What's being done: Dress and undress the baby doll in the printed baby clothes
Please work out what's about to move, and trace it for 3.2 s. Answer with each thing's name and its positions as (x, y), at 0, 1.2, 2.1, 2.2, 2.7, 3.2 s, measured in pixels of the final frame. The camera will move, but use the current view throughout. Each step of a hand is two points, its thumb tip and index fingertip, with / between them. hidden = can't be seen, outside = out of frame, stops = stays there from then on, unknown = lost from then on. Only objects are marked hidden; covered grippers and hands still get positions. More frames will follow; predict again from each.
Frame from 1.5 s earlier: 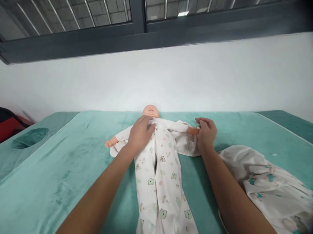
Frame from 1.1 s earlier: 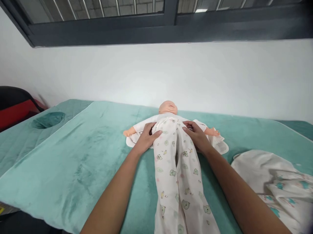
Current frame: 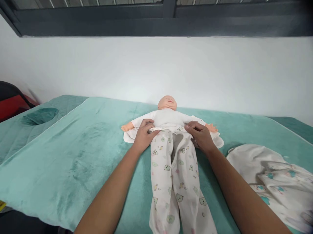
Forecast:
bear-print baby pants: (175, 172) (175, 185) (177, 199) (177, 204) (174, 205) outside
left hand: (159, 130)/(155, 133) (160, 151)/(152, 154) (160, 175)/(152, 175) (161, 183)/(154, 173) outside/(161, 204) outside/(174, 226)
right hand: (185, 127)/(191, 133) (184, 151)/(195, 158) (190, 174)/(190, 175) (195, 188)/(193, 179) outside/(189, 200) outside/(211, 225)

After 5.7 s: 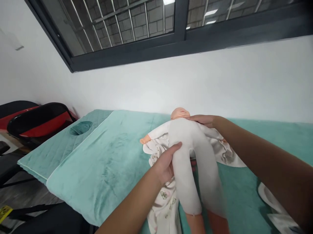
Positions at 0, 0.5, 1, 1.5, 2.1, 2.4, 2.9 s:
baby doll: (186, 135) (137, 123) (129, 124) (130, 131) stops
bear-print baby pants: (164, 198) (164, 198) (164, 198) (165, 202) (208, 215) outside hidden
bear-print baby shirt: (221, 151) (221, 151) (221, 151) (192, 146) (235, 171) (252, 179) (226, 170)
left hand: (181, 143)/(190, 150) (124, 128)/(133, 137) (117, 132)/(116, 130) (168, 168)/(165, 162) (198, 150)/(197, 142) (196, 144)/(194, 141) (193, 150)/(199, 146)
right hand: (186, 117)/(183, 122) (149, 112)/(147, 113) (153, 115)/(155, 119) (190, 146)/(193, 143) (225, 146)/(224, 142) (246, 149)/(250, 144) (245, 193)/(218, 150)

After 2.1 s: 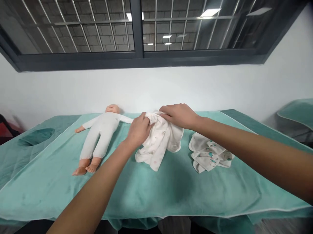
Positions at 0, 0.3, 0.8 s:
bear-print baby pants: (153, 144) (156, 133) (149, 132)
bear-print baby shirt: (173, 133) (178, 133) (164, 128)
left hand: (152, 123)/(152, 120) (146, 115)/(146, 114) (144, 117)/(147, 115)
right hand: (161, 116)/(164, 116) (171, 117)/(174, 115) (158, 122)/(154, 115)

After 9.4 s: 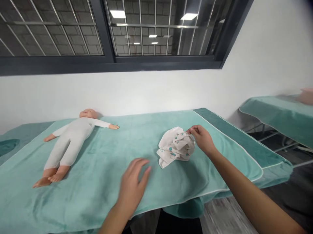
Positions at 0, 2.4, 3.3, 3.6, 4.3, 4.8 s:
teal-print baby shirt: (174, 142) (163, 125) (115, 150) (135, 154) (130, 164) (104, 152)
teal-print baby pants: (177, 151) (162, 154) (185, 150) (188, 153) stops
left hand: (150, 167)/(150, 160) (152, 132)/(157, 134) (115, 148)/(114, 148) (135, 170)/(137, 165) (131, 161)/(133, 161) (93, 141)/(95, 139)
right hand: (190, 129)/(189, 130) (170, 125)/(168, 123) (159, 143)/(161, 138) (164, 149)/(161, 146) (140, 155)/(146, 157) (123, 158)/(122, 146)

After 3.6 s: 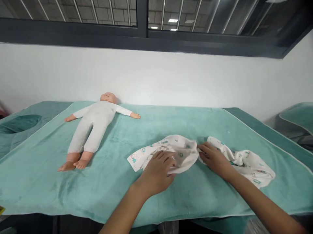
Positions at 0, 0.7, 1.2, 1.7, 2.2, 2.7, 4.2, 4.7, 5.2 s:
teal-print baby shirt: (166, 153) (165, 165) (145, 148) (138, 154) (143, 154) (147, 133) (169, 154) (173, 173) (161, 147)
left hand: (174, 174)/(177, 169) (167, 162)/(169, 162) (132, 132)/(134, 131) (143, 166)/(145, 162) (136, 153)/(136, 152) (81, 113)/(77, 117) (106, 136)/(114, 127) (110, 156)/(109, 156) (135, 125)/(129, 126)
right hand: (202, 152)/(195, 147) (179, 157)/(184, 160) (170, 162)/(165, 144) (158, 149)/(157, 150) (149, 167)/(146, 144) (191, 114)/(181, 108) (230, 138)/(214, 128) (235, 156)/(220, 145) (186, 127)/(188, 128)

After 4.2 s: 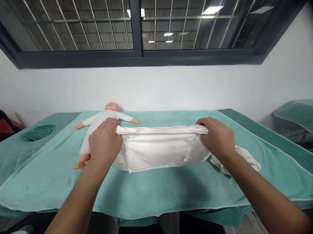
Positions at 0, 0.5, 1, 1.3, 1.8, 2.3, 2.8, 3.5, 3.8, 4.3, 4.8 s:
teal-print baby shirt: (160, 147) (164, 161) (158, 147) (156, 137) stops
left hand: (113, 135)/(118, 128) (116, 149)/(115, 148) (135, 128)/(130, 130) (138, 121)/(134, 123) (147, 128)/(148, 129) (152, 129)/(149, 121) (152, 129)/(148, 123) (150, 126)/(151, 127) (151, 125)/(149, 123) (150, 125)/(147, 119) (150, 127)/(147, 123)
right hand: (209, 133)/(197, 126) (211, 145)/(200, 138) (180, 128)/(182, 129) (175, 122)/(177, 123) (164, 126)/(163, 126) (160, 128)/(162, 119) (158, 129)/(161, 122) (156, 126)/(155, 122) (153, 125)/(155, 121) (155, 124)/(159, 118) (155, 124)/(159, 120)

